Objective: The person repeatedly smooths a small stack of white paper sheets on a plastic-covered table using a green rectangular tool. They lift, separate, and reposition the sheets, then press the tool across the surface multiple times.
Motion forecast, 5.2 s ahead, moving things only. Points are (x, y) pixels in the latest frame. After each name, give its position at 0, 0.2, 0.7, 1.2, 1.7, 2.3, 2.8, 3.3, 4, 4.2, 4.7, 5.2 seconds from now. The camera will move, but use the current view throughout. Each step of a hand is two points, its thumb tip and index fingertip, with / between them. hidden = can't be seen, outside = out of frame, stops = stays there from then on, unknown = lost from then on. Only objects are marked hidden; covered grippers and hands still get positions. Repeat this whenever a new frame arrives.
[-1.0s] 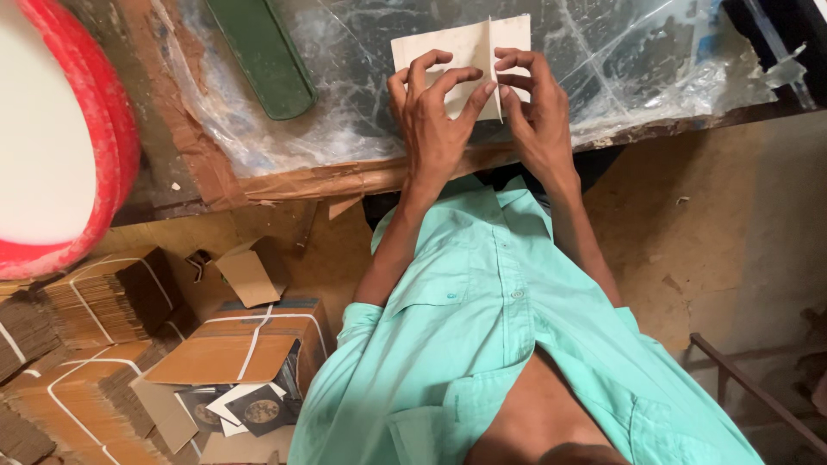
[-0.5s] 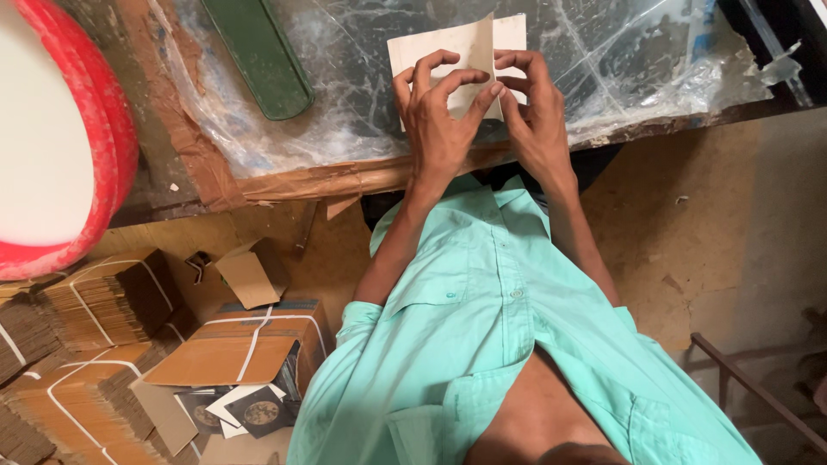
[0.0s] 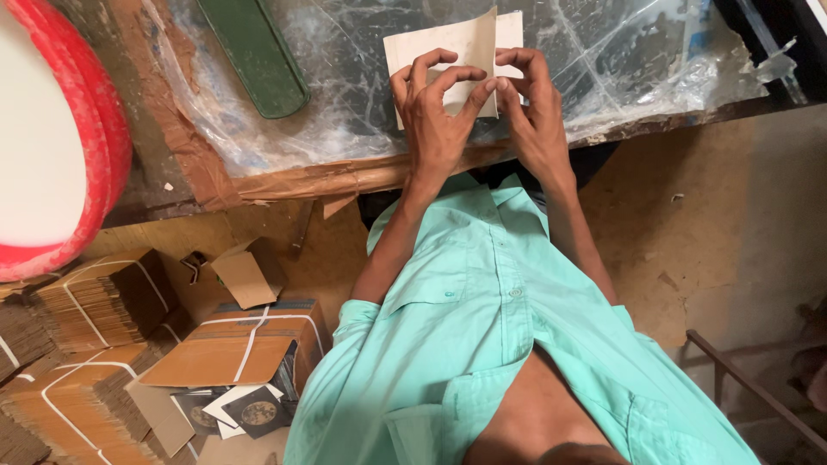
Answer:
green rectangular tool: (253, 53) (253, 53) (253, 53) (253, 53) (253, 53) outside outside (427, 4) (292, 2) (239, 18) (247, 36) (247, 36)
white paper sheet: (459, 62) (458, 61) (446, 70) (431, 73) (472, 122) hidden hidden hidden hidden hidden hidden hidden
white paper sheet: hidden hidden hidden (443, 84) (443, 84) (443, 84) (443, 84) (443, 84) (443, 84) (443, 84) (406, 88) (383, 79)
left hand: (498, 87)/(481, 78) (496, 84)/(482, 77) (435, 92)/(424, 96) (358, 102)/(346, 111) (335, 124)/(330, 118) outside (365, 26)/outside (443, 88)/(423, 42) (350, 51)/(311, 4) (301, 61)/(272, 23) (335, 129)/(351, 105) (304, 138)/(315, 108)
right hand: (500, 78)/(502, 62) (501, 75)/(501, 61) (476, 86)/(481, 49) (435, 94)/(464, 73) (474, 93)/(477, 95) (482, 91)/(500, 45) (501, 104)/(527, 40) (390, 153)/(393, 79) (486, 116)/(521, 69) (491, 115)/(519, 75) (432, 98)/(409, 75) (409, 68)/(435, 54)

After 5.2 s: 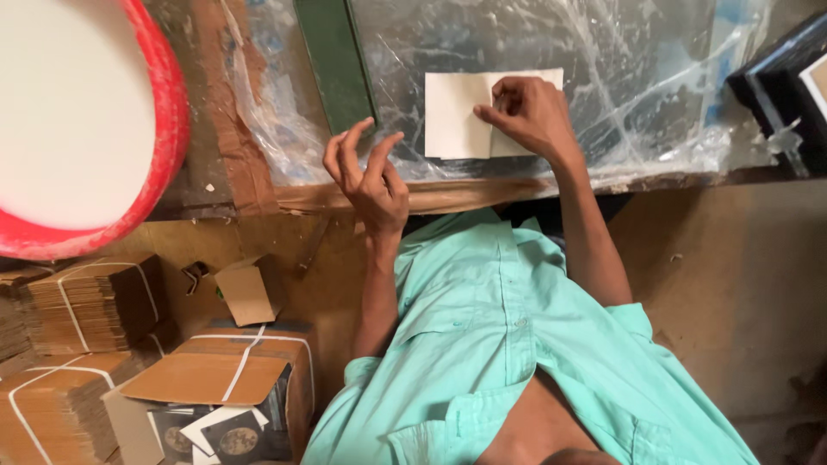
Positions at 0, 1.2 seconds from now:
green rectangular tool: (337, 62) (322, 22)
left hand: (380, 159)/(398, 134) (363, 59)/(320, 13)
right hand: (475, 113)/(496, 105) (522, 97)/(547, 53)

